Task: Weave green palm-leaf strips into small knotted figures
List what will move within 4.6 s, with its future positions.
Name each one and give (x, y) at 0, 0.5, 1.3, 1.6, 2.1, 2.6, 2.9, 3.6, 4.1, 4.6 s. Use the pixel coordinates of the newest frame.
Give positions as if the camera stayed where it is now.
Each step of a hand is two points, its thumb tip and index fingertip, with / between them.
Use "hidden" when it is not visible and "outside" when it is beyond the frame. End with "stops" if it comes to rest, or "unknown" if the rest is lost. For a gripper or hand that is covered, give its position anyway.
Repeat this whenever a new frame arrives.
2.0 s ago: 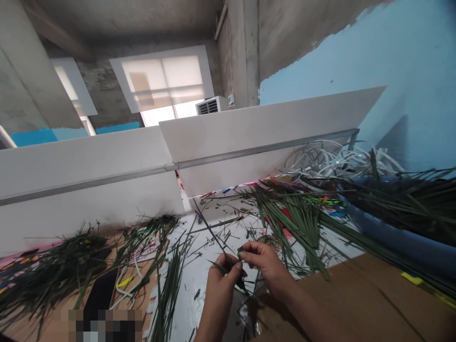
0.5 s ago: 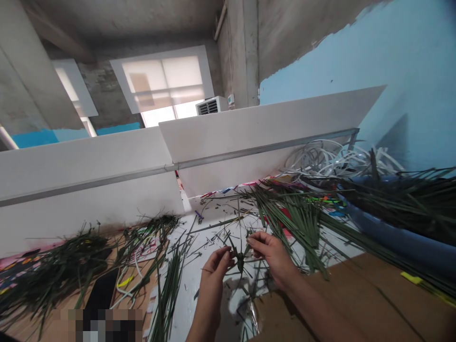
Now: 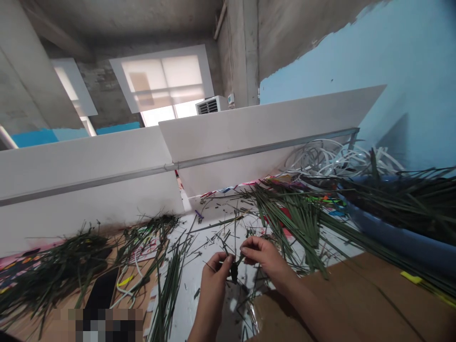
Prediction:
left hand: (235, 255)/(234, 261) (244, 265)/(243, 266) (240, 266)/(240, 264) (237, 259)/(238, 262) (243, 261)/(239, 264) (240, 262)/(233, 260) (243, 262)/(237, 260) (243, 261)/(238, 257) (242, 260)/(238, 257) (243, 262)/(239, 262)
right hand: (241, 248)/(243, 247) (240, 248)/(243, 250) (238, 254)/(240, 256) (239, 258)/(239, 260) (242, 248)/(244, 250) (248, 249)/(238, 246) (245, 254)/(238, 257) (239, 255)/(239, 254) (240, 256)/(238, 254) (245, 253)/(240, 253)

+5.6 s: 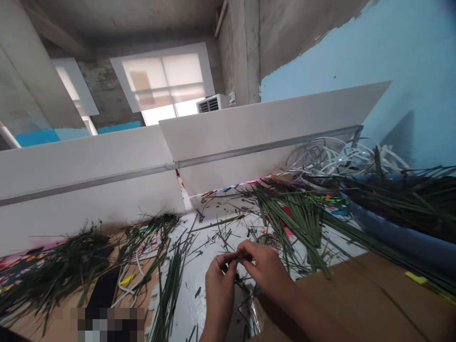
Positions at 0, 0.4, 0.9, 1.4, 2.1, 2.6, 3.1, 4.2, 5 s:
right hand: (247, 261)/(239, 260) (244, 261)/(239, 258) (241, 252)/(238, 250) (242, 256)/(238, 256) (243, 257)/(239, 259) (243, 255)/(239, 256) (244, 256)/(240, 258) (242, 256)/(238, 258) (249, 249)/(244, 250)

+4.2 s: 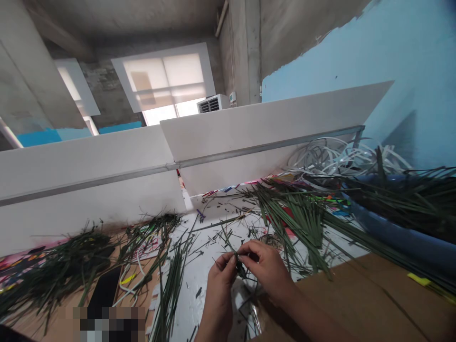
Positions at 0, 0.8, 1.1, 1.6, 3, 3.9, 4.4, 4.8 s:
woven green palm-leaf figure: (240, 268) (242, 269) (247, 274) (243, 272) (238, 263) (238, 252) (238, 253) (238, 256)
left hand: (238, 256)/(237, 255) (246, 261)/(242, 253) (248, 265)/(247, 262) (241, 259)/(239, 257) (232, 255)/(229, 255) (227, 253)/(223, 248) (226, 249)/(234, 265) (231, 256)/(229, 265)
right hand: (243, 256)/(239, 258) (250, 249)/(245, 251) (250, 251)/(245, 252) (240, 255)/(238, 253) (245, 242)/(249, 250) (237, 257)/(237, 258) (236, 261)/(239, 260) (239, 256)/(238, 260)

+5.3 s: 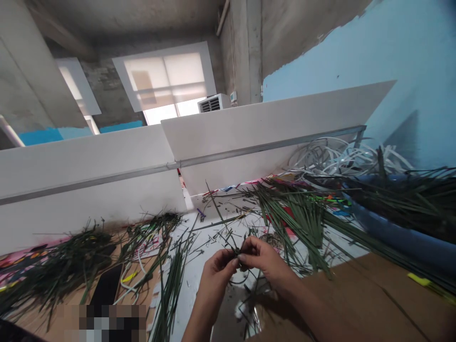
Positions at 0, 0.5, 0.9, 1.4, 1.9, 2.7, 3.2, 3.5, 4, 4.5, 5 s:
right hand: (237, 256)/(244, 254) (241, 248)/(247, 254) (241, 249)/(249, 256) (240, 252)/(238, 250) (241, 254)/(241, 257) (237, 260)/(235, 255) (242, 259)/(240, 263) (242, 257)/(243, 263) (242, 255)/(242, 262) (242, 259)/(242, 266) (241, 251)/(236, 248)

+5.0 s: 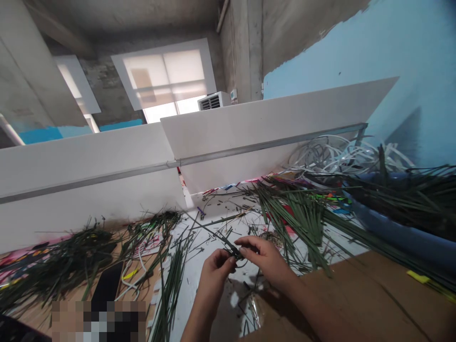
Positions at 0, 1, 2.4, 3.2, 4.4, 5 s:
left hand: (237, 257)/(232, 264) (231, 252)/(228, 252) (230, 251)/(225, 247) (228, 252)/(232, 271) (239, 256)/(236, 256) (237, 266)/(236, 271)
right hand: (241, 249)/(235, 245) (249, 255)/(240, 251) (246, 246)/(245, 250) (247, 251)/(246, 257) (243, 245)/(242, 246) (244, 247)/(244, 252)

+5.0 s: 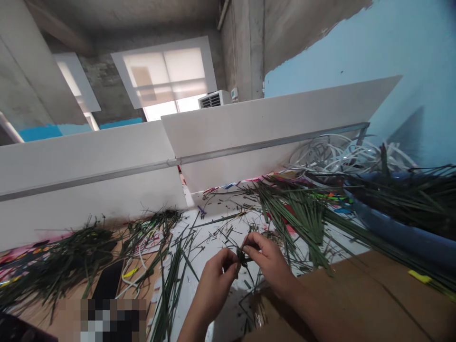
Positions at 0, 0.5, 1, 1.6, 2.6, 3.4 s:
left hand: (238, 265)/(237, 270) (240, 258)/(236, 266) (234, 258)/(235, 269) (234, 256)/(230, 263) (233, 252)/(229, 256) (237, 253)/(232, 252)

